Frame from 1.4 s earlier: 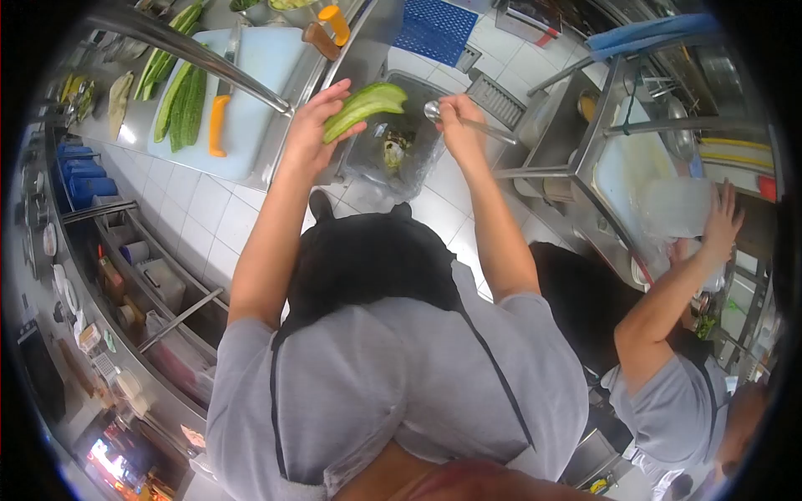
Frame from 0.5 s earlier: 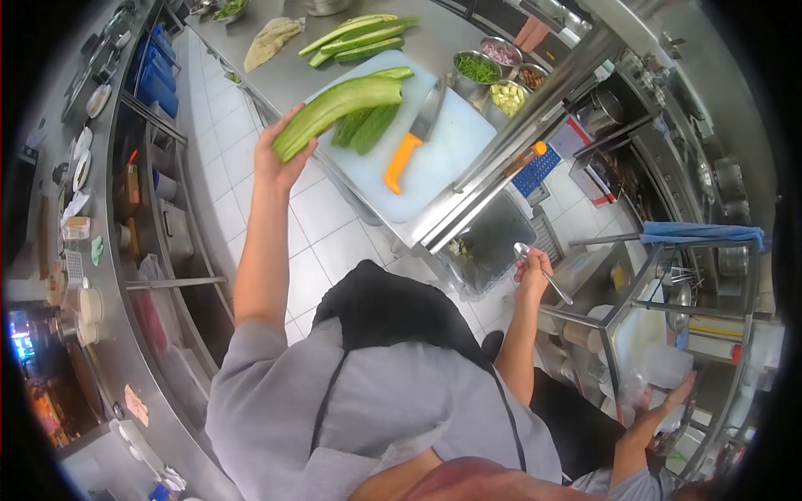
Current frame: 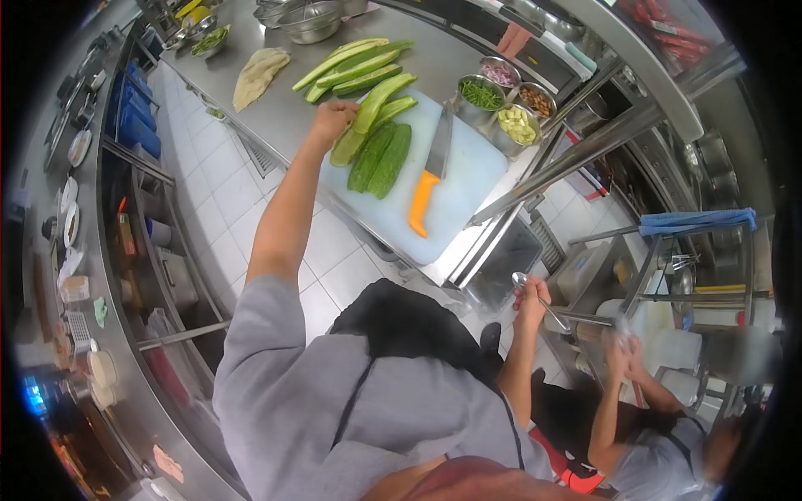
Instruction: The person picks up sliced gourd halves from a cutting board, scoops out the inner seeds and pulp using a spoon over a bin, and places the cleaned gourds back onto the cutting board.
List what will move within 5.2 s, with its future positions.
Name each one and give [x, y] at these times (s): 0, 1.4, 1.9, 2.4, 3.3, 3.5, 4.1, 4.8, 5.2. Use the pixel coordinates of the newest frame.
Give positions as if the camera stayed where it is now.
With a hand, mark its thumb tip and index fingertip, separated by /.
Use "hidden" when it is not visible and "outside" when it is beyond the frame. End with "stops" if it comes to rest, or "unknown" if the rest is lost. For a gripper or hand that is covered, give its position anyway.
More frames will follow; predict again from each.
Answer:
metal spoon: [540, 299] [547, 314] [549, 305] [548, 314] [558, 295] [582, 293] [616, 267] [609, 258] [600, 268]
long green gourd half: [360, 68] [366, 60] [375, 136] [381, 127] [479, 256] [543, 277] [564, 278] [560, 272] [551, 277]
left hand: [354, 114]/[358, 108] [337, 71]/[336, 81] [335, 150]/[335, 164] [370, 140]/[359, 132] [479, 260]/[494, 223] [555, 273]/[557, 237] [588, 244]/[585, 222] [591, 236]/[591, 225] [586, 239]/[589, 234]
right hand: [528, 278]/[526, 277] [531, 290]/[527, 290] [535, 285]/[532, 283] [533, 291]/[530, 289] [546, 275]/[543, 270] [573, 271]/[569, 265] [617, 243]/[618, 236] [605, 234]/[603, 227] [598, 247]/[597, 242]

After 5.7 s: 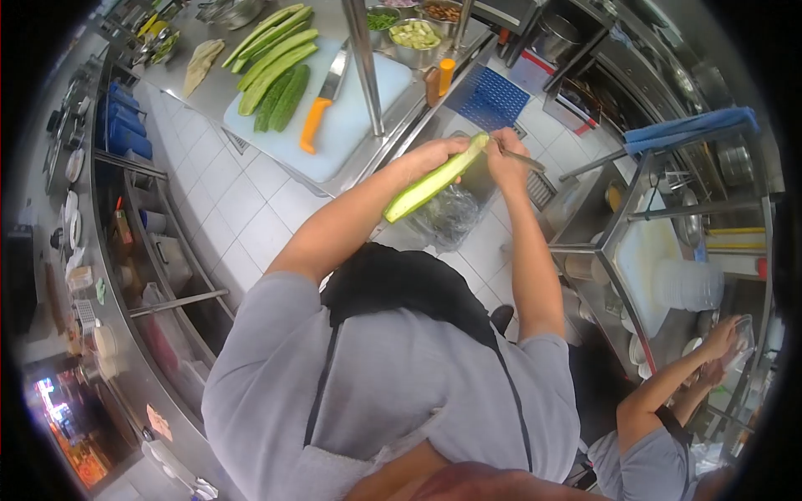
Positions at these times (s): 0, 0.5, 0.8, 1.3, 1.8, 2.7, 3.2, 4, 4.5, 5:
metal spoon: [514, 154] [502, 156] [465, 190] [502, 137] [509, 132] [506, 149] [496, 150] [494, 162] [490, 148] [500, 160]
long green gourd half: [437, 179] [415, 161] [413, 164] [431, 165] [443, 163] [439, 170] [437, 175] [418, 173] [428, 171] [441, 163]
left hand: [467, 142]/[478, 150] [434, 126]/[443, 138] [429, 126]/[442, 138] [454, 123]/[461, 133] [470, 124]/[475, 120] [467, 132]/[476, 143] [469, 132]/[478, 139] [432, 139]/[448, 156] [437, 140]/[451, 139] [456, 135]/[465, 133]
right hand: [494, 140]/[494, 136] [475, 150]/[485, 158] [464, 184]/[459, 185] [490, 138]/[508, 120] [505, 130]/[505, 123] [483, 135]/[489, 135] [473, 137]/[479, 141] [476, 157]/[488, 160] [484, 144]/[486, 141] [472, 151]/[475, 146]

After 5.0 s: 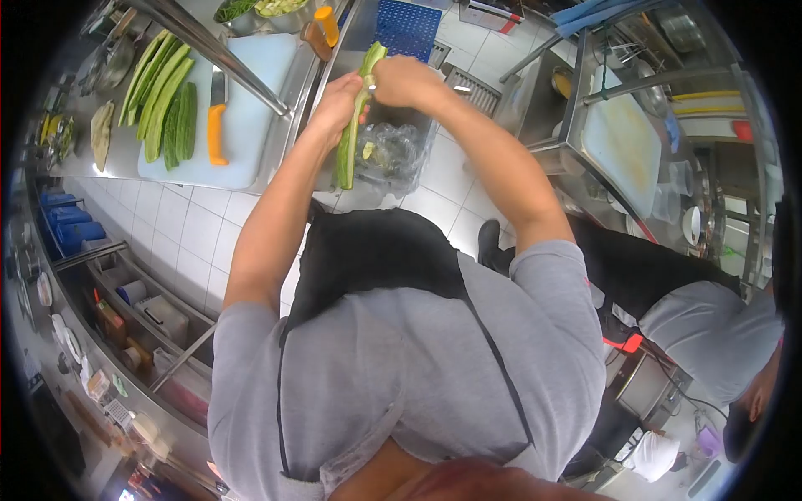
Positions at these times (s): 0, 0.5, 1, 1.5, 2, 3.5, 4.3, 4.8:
metal spoon: [416, 86] [416, 110] [411, 111] [398, 106] [402, 105] [373, 126] [388, 121] [397, 118]
long green gourd half: [355, 114] [362, 128] [349, 125] [358, 107] [366, 99] [345, 104] [367, 91] [356, 68]
left hand: [358, 80]/[368, 73] [367, 91]/[380, 97] [353, 106]/[365, 107] [358, 93]/[369, 102] [355, 103]/[365, 96] [340, 103]/[347, 97] [343, 87]/[355, 87] [334, 71]/[345, 65]
right hand: [381, 89]/[384, 83] [384, 110]/[387, 104] [374, 121]/[379, 113] [376, 104]/[380, 108] [388, 101]/[390, 100] [347, 114]/[354, 113] [333, 107]/[348, 111] [378, 115]/[392, 119]

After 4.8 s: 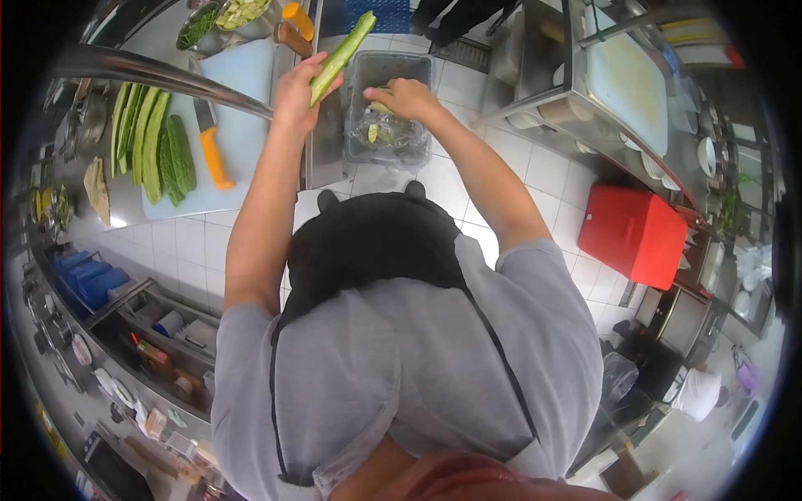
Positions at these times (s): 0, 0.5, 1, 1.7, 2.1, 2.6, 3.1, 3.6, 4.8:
metal spoon: [396, 96] [424, 115] [418, 78] [420, 78] [409, 75] [393, 92] [428, 118] [410, 41] [379, 67]
long green gourd half: [341, 58] [347, 76] [368, 72] [370, 63] [372, 46] [380, 52] [354, 56] [367, 44] [349, 18]
left hand: [319, 66]/[328, 57] [327, 90]/[333, 78] [349, 74]/[358, 69] [351, 68]/[355, 60] [350, 58]/[356, 48] [354, 64]/[362, 51] [329, 74]/[338, 60] [344, 58]/[352, 44] [331, 40]/[334, 26]
right hand: [376, 99]/[391, 99] [424, 119]/[420, 118] [389, 82]/[388, 78] [394, 80]/[394, 77] [371, 74]/[375, 69] [363, 93]/[364, 91] [404, 113]/[408, 109] [395, 44]/[396, 41] [360, 64]/[361, 61]

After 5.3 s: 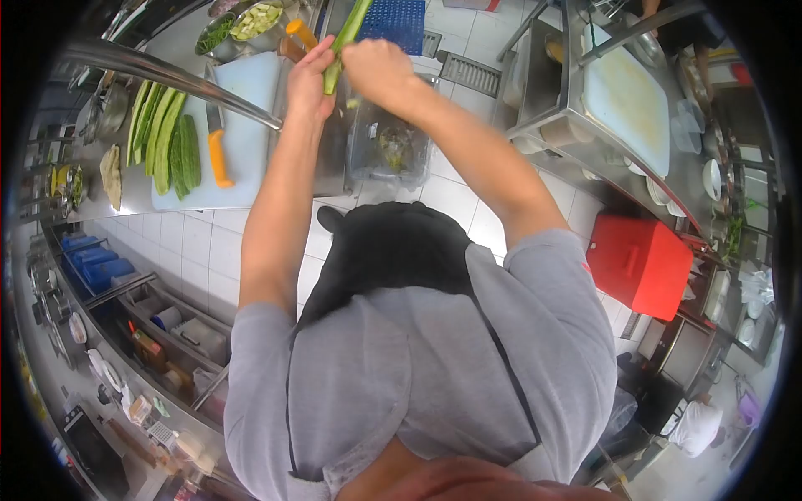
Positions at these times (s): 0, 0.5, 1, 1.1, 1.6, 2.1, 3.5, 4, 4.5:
metal spoon: [376, 69] [390, 83] [400, 98] [415, 99] [401, 85] [416, 67] [392, 101] [397, 116] [398, 105]
long green gourd half: [346, 38] [347, 32] [339, 23] [332, 27] [308, 61] [317, 49] [351, 73] [354, 74] [359, 52]
left hand: [327, 51]/[332, 37] [333, 44]/[336, 31] [327, 36]/[325, 21] [326, 40]/[322, 21] [296, 56]/[309, 42] [282, 71]/[324, 46] [335, 91]/[340, 69] [336, 90]/[341, 71] [337, 71]/[348, 54]
right hand: [354, 70]/[359, 67] [359, 88]/[359, 83] [372, 95]/[374, 93] [384, 98]/[390, 97] [390, 94]/[396, 90] [388, 71]/[394, 66] [368, 94]/[369, 92] [367, 118]/[369, 112] [363, 102]/[368, 97]

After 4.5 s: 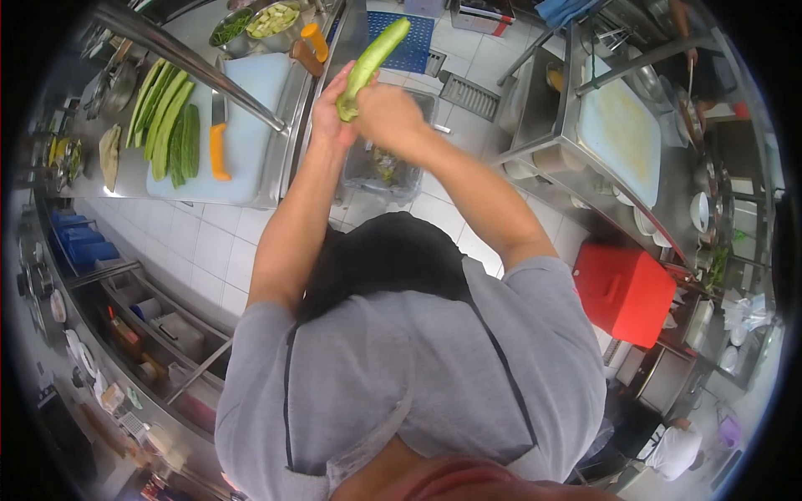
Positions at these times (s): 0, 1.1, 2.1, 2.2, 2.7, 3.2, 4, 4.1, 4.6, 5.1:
metal spoon: [400, 119] [416, 87] [411, 91] [407, 96] [427, 122] [412, 97] [437, 72] [442, 61] [413, 75] [403, 93]
long green gourd half: [368, 64] [357, 57] [367, 49] [370, 47] [362, 49] [342, 60] [369, 106] [375, 96] [376, 79] [376, 67]
left hand: [345, 79]/[358, 64] [334, 84]/[344, 57] [357, 61]/[359, 41] [360, 60]/[360, 41] [349, 69]/[353, 44] [354, 77]/[343, 47] [336, 107]/[355, 101] [336, 104]/[356, 96] [354, 91]/[365, 79] [350, 82]/[360, 68]
right hand: [367, 112]/[372, 109] [408, 87]/[414, 87] [378, 86]/[381, 84] [378, 94]/[381, 92] [384, 122]/[402, 121] [384, 92]/[393, 89] [418, 77]/[426, 63] [426, 62]/[436, 54] [400, 77]/[404, 74] [380, 99]/[383, 94]

